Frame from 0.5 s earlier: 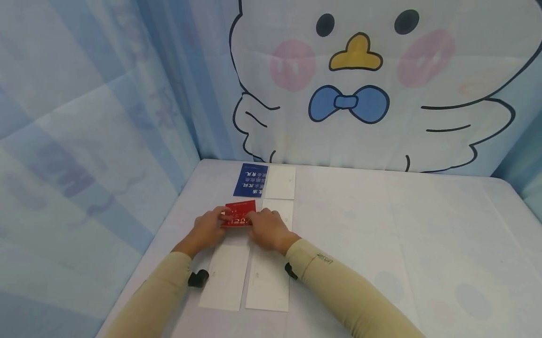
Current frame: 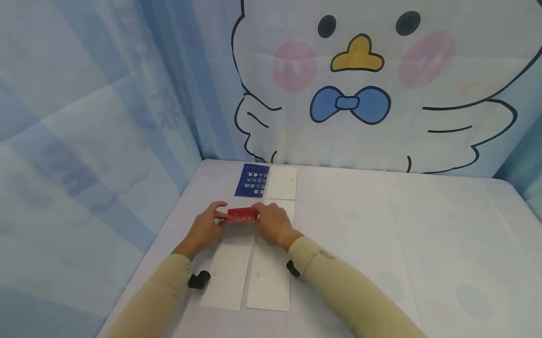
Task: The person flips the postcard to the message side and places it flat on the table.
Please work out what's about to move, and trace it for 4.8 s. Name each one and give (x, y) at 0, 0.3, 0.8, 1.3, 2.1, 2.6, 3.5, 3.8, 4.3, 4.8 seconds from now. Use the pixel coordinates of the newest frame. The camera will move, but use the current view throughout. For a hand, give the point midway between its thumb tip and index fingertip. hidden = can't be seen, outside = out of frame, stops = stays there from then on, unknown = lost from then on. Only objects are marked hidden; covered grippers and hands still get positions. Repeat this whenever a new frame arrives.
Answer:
left hand: (229, 211) (228, 205) (225, 199) (232, 206) (235, 216) (237, 218) (237, 217) (240, 210) (244, 187) (252, 185)
right hand: (256, 213) (258, 208) (261, 200) (257, 205) (254, 214) (255, 216) (254, 216) (255, 207) (267, 189) (262, 190)

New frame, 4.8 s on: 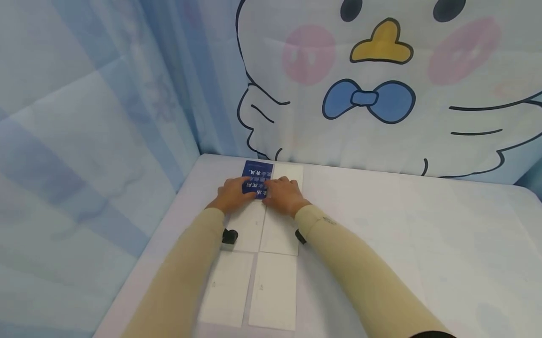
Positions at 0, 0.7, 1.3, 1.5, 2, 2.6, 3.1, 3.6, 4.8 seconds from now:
blue postcard with white back: (257, 179) (257, 179) (257, 177) (257, 176) (255, 179) (252, 168) (255, 167) (257, 172) (257, 177)
left hand: (254, 185) (253, 187) (252, 188) (251, 184) (242, 178) (236, 160) (245, 167) (249, 174) (249, 180)
right hand: (266, 191) (264, 191) (264, 187) (263, 187) (268, 180) (273, 163) (269, 167) (269, 174) (268, 183)

